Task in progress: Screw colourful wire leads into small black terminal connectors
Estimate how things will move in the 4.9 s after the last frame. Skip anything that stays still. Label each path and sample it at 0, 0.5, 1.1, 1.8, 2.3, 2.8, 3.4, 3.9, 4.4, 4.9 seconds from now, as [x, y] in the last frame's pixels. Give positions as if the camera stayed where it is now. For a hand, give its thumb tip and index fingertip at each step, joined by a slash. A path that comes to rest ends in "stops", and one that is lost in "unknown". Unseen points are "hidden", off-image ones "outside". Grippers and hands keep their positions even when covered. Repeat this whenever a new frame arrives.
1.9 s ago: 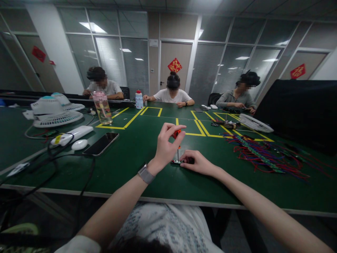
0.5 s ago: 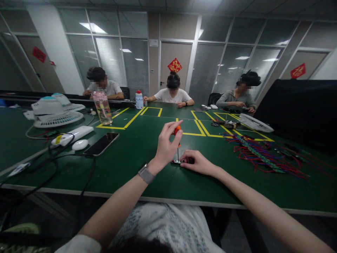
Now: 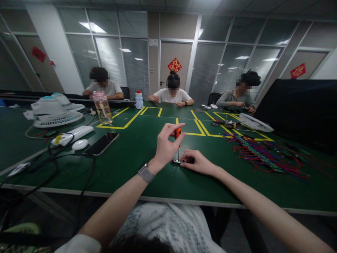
orange-handled screwdriver: [178, 136] [178, 136] [178, 136] [179, 135] [175, 135] [165, 129] [173, 154] [175, 155] [175, 155] [172, 146]
small circuit board with wire leads: [177, 161] [178, 161] [178, 160] [178, 160] [177, 161] [175, 161] [178, 157] [178, 157] [178, 158] [185, 152]
left hand: [184, 133]/[185, 125] [180, 131]/[182, 121] [179, 130]/[182, 121] [182, 132]/[183, 122] [176, 131]/[178, 120] [165, 124]/[167, 113] [173, 164]/[182, 152] [174, 165]/[184, 153] [174, 165]/[184, 153] [176, 157]/[181, 142]
right hand: [180, 165]/[180, 163] [180, 165]/[180, 163] [181, 165]/[179, 161] [181, 164]/[181, 164] [182, 163]/[179, 164] [181, 163]/[179, 164] [180, 163]/[178, 165] [181, 162]/[180, 165] [181, 162]/[180, 165] [189, 153]/[189, 156]

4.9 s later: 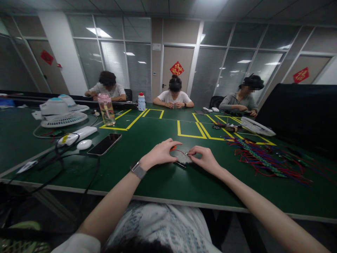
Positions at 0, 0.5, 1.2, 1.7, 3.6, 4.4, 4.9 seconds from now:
orange-handled screwdriver: [173, 148] [166, 138] [164, 137] stops
small circuit board with wire leads: [186, 154] [190, 155] [188, 154] [180, 159] [286, 185] stops
left hand: [177, 159]/[182, 144] [169, 140]/[172, 134] [167, 138]/[169, 133] stops
right hand: [190, 156]/[189, 158] [193, 156]/[191, 158] [189, 156]/[188, 158] [181, 161]/[181, 161] [292, 188]/[295, 191] [290, 191]/[291, 189] [291, 189]/[290, 189]

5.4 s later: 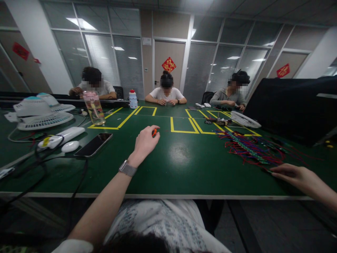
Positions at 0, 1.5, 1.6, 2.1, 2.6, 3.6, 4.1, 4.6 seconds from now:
small circuit board with wire leads: [267, 170] [268, 167] [268, 167] [267, 166] [266, 164] [262, 160] [259, 157] [258, 157]
row of boards with colourful wires: [247, 148] [247, 148] [247, 148] [246, 149] [245, 147] [242, 145] [241, 143] [240, 143]
right hand: [271, 174]/[270, 172] [276, 171]/[272, 170] [275, 170]/[272, 170] [274, 170]/[271, 169] [272, 167]/[268, 167] [266, 163]/[262, 163] [262, 160]/[258, 160] [261, 159]/[259, 159]

